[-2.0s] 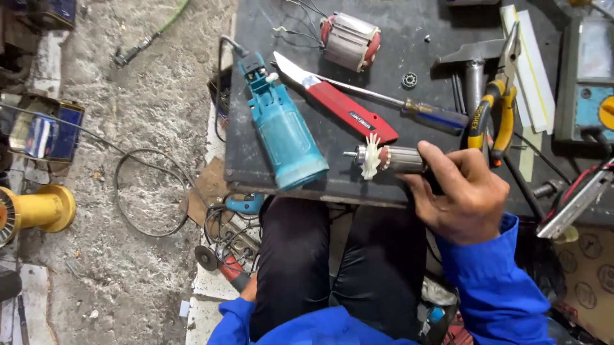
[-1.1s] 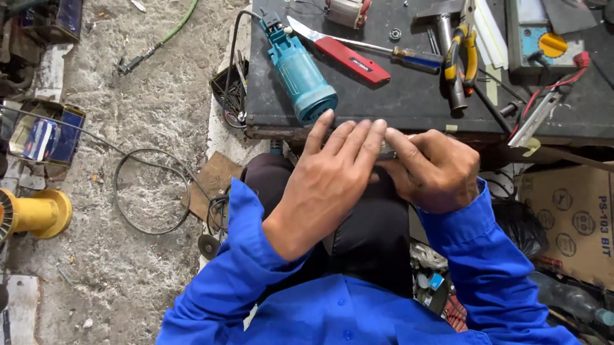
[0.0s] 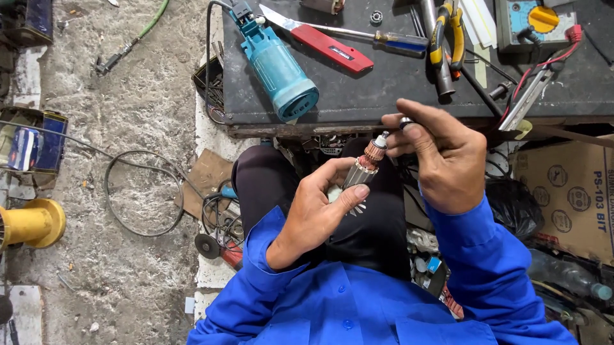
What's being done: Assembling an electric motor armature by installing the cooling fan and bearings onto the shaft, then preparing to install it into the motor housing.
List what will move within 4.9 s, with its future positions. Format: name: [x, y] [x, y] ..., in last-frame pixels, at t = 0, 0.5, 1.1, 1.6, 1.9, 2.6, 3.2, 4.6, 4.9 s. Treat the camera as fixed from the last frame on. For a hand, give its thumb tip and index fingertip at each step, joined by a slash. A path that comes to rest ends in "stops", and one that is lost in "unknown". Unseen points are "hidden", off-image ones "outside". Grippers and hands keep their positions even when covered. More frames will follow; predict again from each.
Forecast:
motor armature with white fan: [361, 172] [361, 172] [358, 173] [360, 173] [363, 173] [363, 163] [361, 174] [353, 171] [346, 170]
shielded silver bearing: [406, 123] [389, 131] [379, 138] [381, 138] [385, 140] [379, 146] [371, 169] [357, 161] [347, 156]
left hand: [372, 190]/[367, 164] [372, 190]/[369, 159] [375, 177]/[375, 152] [375, 176]/[378, 156] [376, 177]/[380, 158] [377, 171]/[375, 145] [369, 180]/[377, 159] [365, 180]/[365, 175] [359, 171]/[363, 168]
right hand: [406, 125]/[401, 105] [384, 137]/[385, 120] [381, 142]/[381, 128] [385, 141]/[384, 130] [387, 140]/[384, 130] [388, 146]/[379, 140] [371, 184]/[369, 154] [390, 135]/[389, 113] [421, 79]/[421, 52]

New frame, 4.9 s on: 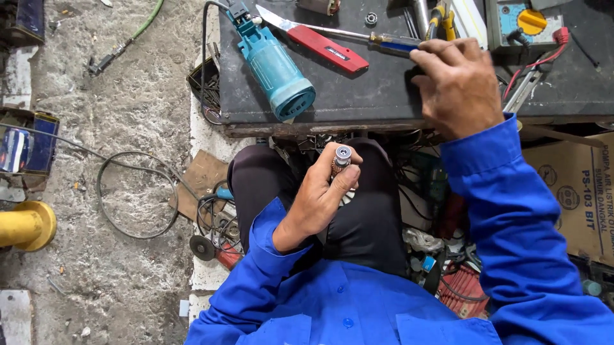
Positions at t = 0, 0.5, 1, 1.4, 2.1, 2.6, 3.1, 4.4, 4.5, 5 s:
motor armature with white fan: [342, 166] [338, 169] [332, 177] [332, 179] [329, 181] [336, 188] [337, 187] [337, 178] [334, 173] [337, 178]
shielded silver bearing: [342, 152] [339, 154] [336, 170] [337, 174] [329, 179] [339, 189] [339, 188] [337, 177] [334, 171] [330, 143]
steel hammer: [422, 21] [422, 24] [435, 18] [472, 37] [455, 177] [393, 212] [396, 213] [381, 198] [413, 198] [429, 164]
yellow and black pliers: [440, 17] [469, 18] [459, 36] [446, 58] stops
left hand: [355, 167]/[359, 165] [349, 168]/[354, 167] [356, 173]/[344, 178] [363, 172]/[344, 184] [354, 160]/[334, 184] [356, 163]/[329, 186] [355, 161]/[330, 185] [357, 159]/[332, 182] [356, 153]/[336, 176] [366, 162]/[350, 166]
right hand: [414, 77]/[414, 51] [430, 63]/[438, 18] [438, 34]/[447, 21] [465, 56]/[475, 34] [469, 208]/[484, 188] [422, 240]/[422, 225] [428, 242]/[420, 233] [412, 229]/[406, 209] [428, 226]/[428, 211] [436, 199]/[456, 170]

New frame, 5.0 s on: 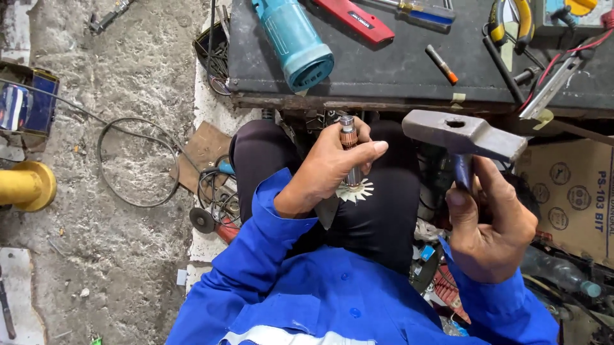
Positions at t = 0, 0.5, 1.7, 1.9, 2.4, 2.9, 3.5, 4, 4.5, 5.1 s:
motor armature with white fan: [351, 159] [351, 160] [348, 170] [346, 169] [342, 170] [332, 167] [333, 170] [330, 164] [332, 164] [340, 174]
shielded silver bearing: [346, 121] [347, 122] [345, 127] [345, 128] [341, 131] hidden hidden [323, 137] [323, 136] [331, 145]
open ball bearing: outside outside outside outside outside outside outside outside [466, 7] [438, 99]
steel hammer: [463, 149] [469, 146] [481, 128] [477, 125] [427, 88] [418, 57] [434, 67] stops
left hand: [384, 144]/[366, 148] [388, 150]/[363, 150] [334, 111]/[390, 130] [336, 112]/[391, 131] [334, 111]/[379, 147] [337, 121]/[336, 154] [340, 133]/[338, 162] [352, 129]/[336, 163] [355, 129]/[335, 161] [368, 139]/[352, 166]
right hand: [455, 189]/[481, 160] [458, 186]/[482, 156] [472, 169]/[497, 138] [471, 164]/[496, 134] [458, 118]/[449, 93] [441, 82]/[434, 65] outside outside [463, 26]/[456, 3] [445, 112]/[435, 78]

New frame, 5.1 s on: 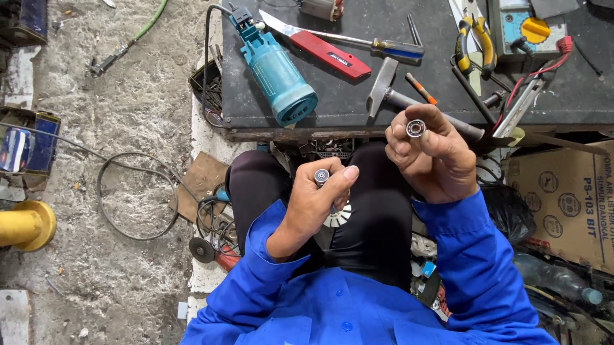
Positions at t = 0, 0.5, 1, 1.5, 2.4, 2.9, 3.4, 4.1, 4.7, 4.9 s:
motor armature with white fan: [332, 202] [332, 189] [337, 186] [335, 185] [329, 184] [341, 196] [340, 203] stops
shielded silver bearing: [321, 175] [329, 176] [338, 182] [336, 182] [329, 182] [341, 195] hidden hidden hidden hidden
open ball bearing: [415, 128] [405, 144] [375, 170] [371, 176] [377, 170] [354, 195] [344, 202] stops
left hand: [354, 168]/[342, 194] [363, 169]/[348, 194] [369, 173]/[351, 196] [365, 174]/[349, 193] [360, 171]/[364, 177] [362, 186]/[349, 199] [364, 202]/[351, 206] [364, 201]/[349, 205] [367, 200]/[352, 207] [375, 190]/[346, 205]
right hand: [423, 140]/[411, 110] [413, 157]/[397, 132] [376, 182]/[372, 157] [366, 186]/[366, 167] [369, 180]/[373, 160] [354, 206]/[353, 182] [344, 216]/[344, 187] [346, 214]/[346, 191] [344, 220]/[346, 189] [377, 172]/[385, 147]

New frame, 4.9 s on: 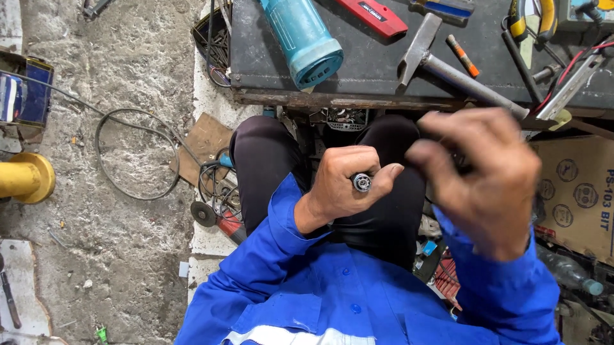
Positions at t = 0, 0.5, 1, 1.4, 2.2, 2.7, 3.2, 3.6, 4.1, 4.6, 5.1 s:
motor armature with white fan: [359, 183] [355, 182] [350, 181] [353, 181] [368, 179] [347, 184] [329, 171] [307, 156] [314, 153] [358, 150] [371, 126]
shielded silver bearing: hidden hidden hidden hidden [370, 177] [348, 156] [291, 136] [256, 133] [266, 132] hidden hidden
open ball bearing: [362, 181] [357, 181] [353, 180] [356, 180] [389, 173] [464, 107] hidden hidden hidden hidden hidden
steel hammer: [454, 77] [444, 72] [492, 68] [490, 206] [400, 151] [479, 80] [481, 12] [479, 35] stops
left hand: [399, 169]/[365, 184] [393, 166]/[358, 184] [386, 163]/[349, 181] [386, 162]/[352, 182] [384, 177]/[383, 177] [381, 162]/[354, 175] [286, 113]/[309, 144] [244, 115]/[273, 136] [249, 120]/[282, 131] [327, 132]/[341, 125] [345, 149]/[357, 113]
right hand: [405, 150]/[419, 122] [453, 90]/[463, 63] [491, 105]/[501, 75] [470, 208]/[467, 196] [383, 181]/[384, 165] [451, 115]/[464, 105] [476, 23]/outside [387, 134]/[393, 113] [351, 176]/[359, 158] [379, 167]/[383, 151] [383, 135]/[394, 122]

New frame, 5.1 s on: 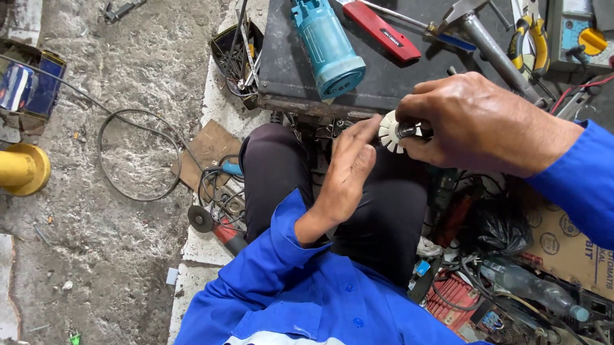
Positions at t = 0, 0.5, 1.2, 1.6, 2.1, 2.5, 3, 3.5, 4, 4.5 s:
motor armature with white fan: [391, 132] [413, 150] [406, 158] [396, 161] [396, 163] [394, 163] [393, 163] [389, 176] [394, 175] [490, 136]
left hand: [367, 150]/[377, 121] [347, 149]/[368, 133] [414, 188]/[405, 142] [401, 178]/[395, 143] [396, 174]/[396, 145] [398, 175]/[395, 146] [397, 179]/[396, 148] [389, 184]/[390, 160] [387, 182]/[396, 154] [402, 225]/[392, 212]
right hand: [402, 141]/[413, 130] [440, 157]/[435, 138] [443, 167]/[437, 147] [443, 170]/[440, 147] [441, 176]/[435, 148] [438, 179]/[437, 139] [431, 179]/[434, 155] [409, 192]/[405, 159] [418, 188]/[422, 170] [498, 150]/[498, 123]

